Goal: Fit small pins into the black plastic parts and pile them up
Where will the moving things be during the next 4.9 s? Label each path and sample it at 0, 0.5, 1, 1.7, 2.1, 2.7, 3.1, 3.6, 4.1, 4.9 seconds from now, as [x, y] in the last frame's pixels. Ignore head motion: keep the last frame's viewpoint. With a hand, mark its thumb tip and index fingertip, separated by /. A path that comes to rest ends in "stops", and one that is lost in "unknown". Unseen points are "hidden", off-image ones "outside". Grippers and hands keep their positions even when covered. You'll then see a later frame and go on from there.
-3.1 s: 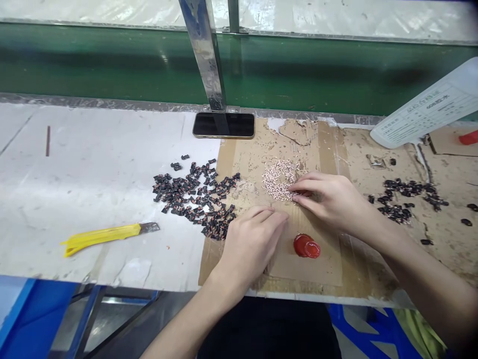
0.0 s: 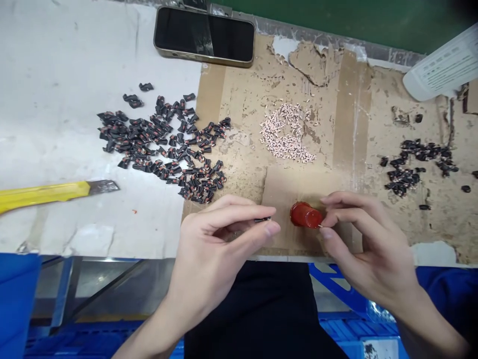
black plastic part: [261, 219] [305, 232] [319, 241] [326, 244] [339, 226] [366, 197] [385, 176] stops
small copper pin: [320, 226] [356, 238] [348, 244] [352, 251] [376, 243] hidden hidden hidden hidden hidden
black plastic part: [146, 87] [146, 87] [146, 87] [146, 87] [146, 87] [133, 80] [119, 73] [226, 162] hidden hidden
left hand: [273, 226]/[282, 216] [312, 236]/[314, 229] [352, 244]/[340, 240] [348, 246]/[348, 246] unknown
right hand: [324, 227]/[326, 229] [350, 233]/[356, 245] [346, 241]/[352, 254] [342, 246]/[349, 254] unknown

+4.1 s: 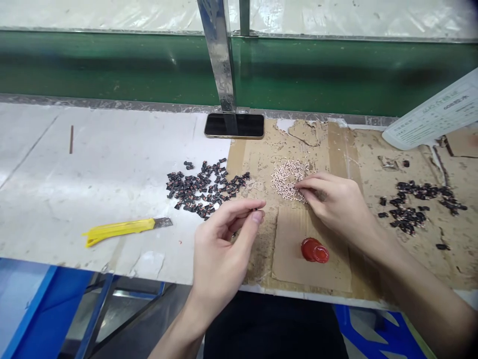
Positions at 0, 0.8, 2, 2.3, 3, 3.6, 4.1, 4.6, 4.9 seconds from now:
black plastic part: hidden hidden hidden [282, 243] [329, 267] [330, 269] [332, 266] hidden hidden
small copper pin: hidden hidden [340, 266] [327, 261] [344, 271] [336, 272] [337, 270] hidden hidden
left hand: [262, 212]/[265, 206] [336, 236]/[351, 236] [289, 256]/[303, 243] [279, 249]/[288, 241] [329, 267]/[327, 260] [331, 269]/[319, 270] [340, 269]/[309, 274] [242, 241]/[245, 229] [225, 234]/[227, 233]
right hand: [304, 188]/[294, 191] [350, 233]/[359, 223] [341, 267]/[342, 268] [330, 262]/[328, 262] [340, 265]/[346, 276] [335, 273]/[339, 278] [337, 278]/[339, 281] unknown

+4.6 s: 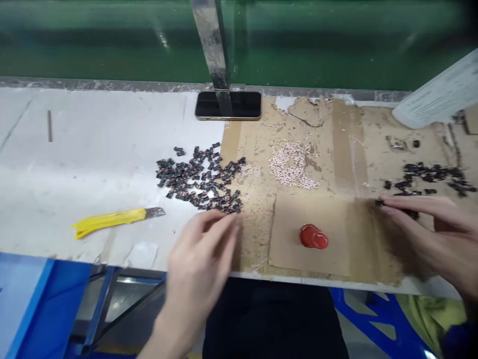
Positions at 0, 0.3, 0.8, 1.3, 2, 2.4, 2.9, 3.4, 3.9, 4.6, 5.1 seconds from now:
black plastic part: hidden [229, 218] hidden hidden [281, 210] [293, 216] [308, 224] [311, 246] [314, 270] [279, 240] [325, 254]
small copper pin: hidden hidden hidden hidden [320, 173] [334, 199] [330, 224] [335, 258] [343, 286] [326, 246] [343, 259]
left hand: [238, 228]/[241, 216] [220, 222]/[223, 221] [225, 220]/[227, 218] [259, 219]/[257, 220] [293, 213]/[301, 209] [323, 206]/[333, 204] [322, 230]/[330, 242] [328, 264]/[331, 274] [333, 284]/[335, 292] [279, 245]/[290, 242] [327, 257]/[331, 254]

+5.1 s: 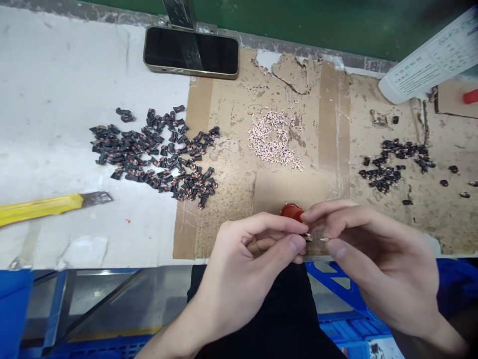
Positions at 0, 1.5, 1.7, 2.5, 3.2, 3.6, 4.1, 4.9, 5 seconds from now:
black plastic part: [306, 236] hidden [357, 189] [361, 182] [365, 177] stops
black plastic part: hidden hidden hidden hidden hidden hidden [253, 211] [308, 237] [310, 236]
small copper pin: hidden hidden hidden [301, 165] [348, 225] [324, 244] [308, 227] [323, 238] [323, 239]
left hand: [307, 239]/[313, 236] [283, 232]/[275, 215] [218, 209]/[220, 199] [199, 219]/[208, 216] [356, 231]/[350, 240] [321, 240]/[325, 255] [252, 213]/[256, 211] [310, 232]/[305, 230] [311, 234]/[306, 231]

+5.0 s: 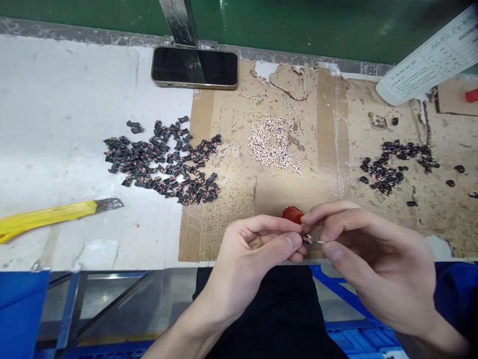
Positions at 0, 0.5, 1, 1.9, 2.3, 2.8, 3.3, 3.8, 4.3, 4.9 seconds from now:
black plastic part: [307, 238] [309, 241] [302, 237] [369, 163] hidden hidden hidden hidden hidden hidden
small copper pin: [320, 241] [315, 243] [306, 240] hidden hidden hidden hidden hidden hidden hidden
small copper pin: hidden hidden hidden hidden hidden [300, 172] [299, 169] [306, 186] [319, 216] [321, 230]
left hand: [308, 236]/[304, 234] [310, 239]/[304, 235] [313, 236]/[299, 233] [212, 206]/[212, 203] [202, 212]/[203, 203] [233, 221]/[244, 217] [256, 220]/[270, 219] [316, 215]/[331, 207] [306, 215]/[318, 222] [295, 236]/[307, 238]
right hand: [318, 238]/[321, 250] [313, 242]/[318, 250] [309, 242]/[311, 249] [369, 173]/[366, 172] [306, 172]/[304, 176] [306, 174]/[306, 179] [302, 170]/[303, 177] [335, 208]/[333, 218] [321, 218]/[318, 220] [320, 232]/[318, 232]

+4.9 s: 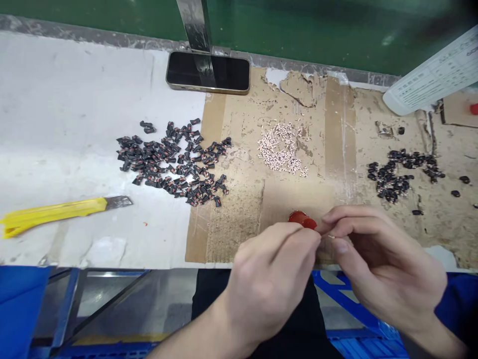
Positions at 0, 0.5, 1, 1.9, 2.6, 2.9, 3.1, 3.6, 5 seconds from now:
black plastic part: hidden hidden hidden [326, 254] [334, 250] [341, 254] [358, 261] [370, 178] hidden
small copper pin: [331, 236] [316, 235] [317, 236] [332, 255] [339, 252] [346, 257] [364, 263] hidden hidden
left hand: [306, 241]/[318, 243] [261, 225]/[270, 220] [259, 227]/[272, 218] [332, 254]/[320, 243] [361, 255]/[314, 252] [392, 272]/[312, 262] [406, 288]/[320, 253] [209, 184]/[216, 176] [294, 204]/[308, 203]
right hand: [330, 238]/[329, 238] [322, 239]/[318, 236] [323, 234]/[320, 235] [331, 253]/[332, 257] [329, 253]/[339, 240] [338, 259]/[349, 258] unknown

